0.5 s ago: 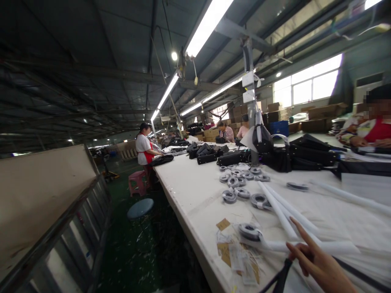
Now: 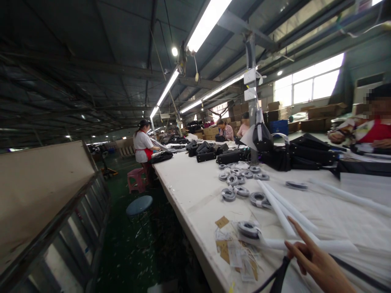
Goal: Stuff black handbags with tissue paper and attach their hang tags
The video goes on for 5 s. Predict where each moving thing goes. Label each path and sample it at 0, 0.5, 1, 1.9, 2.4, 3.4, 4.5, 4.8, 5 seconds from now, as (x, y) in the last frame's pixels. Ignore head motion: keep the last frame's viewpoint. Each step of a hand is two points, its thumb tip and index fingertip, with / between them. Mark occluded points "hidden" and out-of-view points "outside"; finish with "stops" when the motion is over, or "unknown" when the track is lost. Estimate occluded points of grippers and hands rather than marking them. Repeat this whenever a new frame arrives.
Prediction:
white foam tube: (309, 246) (281, 242) (302, 251) (269, 239) (261, 223) stops
right hand: (285, 242)/(289, 219) (287, 239)/(290, 216) outside (297, 241)/(290, 232) (278, 224)/(277, 213) unknown

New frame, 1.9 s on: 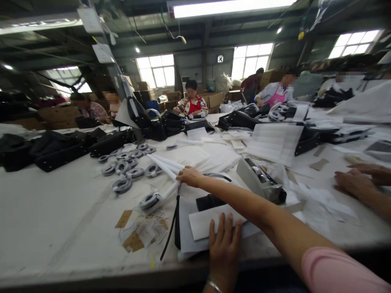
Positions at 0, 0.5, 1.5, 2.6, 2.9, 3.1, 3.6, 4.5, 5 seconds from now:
black handbag with white foam sheets: (211, 218) (206, 222) (213, 220) (211, 219) (215, 211) (209, 206) (206, 205) (204, 215) (212, 223)
white foam tube: (166, 195) (158, 189) stops
left hand: (235, 236)/(239, 221) (230, 239)/(237, 224) (227, 236)/(241, 221) (228, 235)/(231, 214) (217, 229)/(218, 211) (208, 225)/(206, 206) (206, 224)/(200, 204) (212, 231)/(217, 214) (234, 244)/(240, 226)
right hand: (180, 182)/(175, 179) (168, 180)/(166, 173) (281, 231)/(272, 220) (250, 232)/(244, 217) (242, 236)/(234, 218) (263, 223)/(253, 211) (259, 213)/(254, 212) (261, 218)/(254, 216) (222, 189)/(220, 187)

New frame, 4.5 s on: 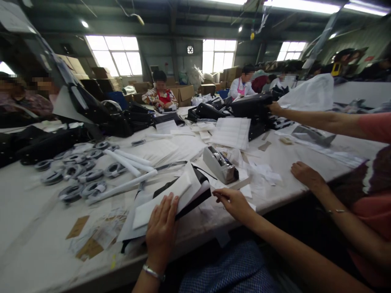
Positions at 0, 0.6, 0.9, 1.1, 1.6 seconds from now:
black handbag with white foam sheets: (165, 202) (174, 208) stops
left hand: (173, 215)/(176, 199) (193, 221)/(198, 204) stops
right hand: (217, 194)/(212, 194) (188, 177)/(186, 175) (185, 175)/(187, 170) (186, 173)/(188, 169) (183, 169)/(186, 167)

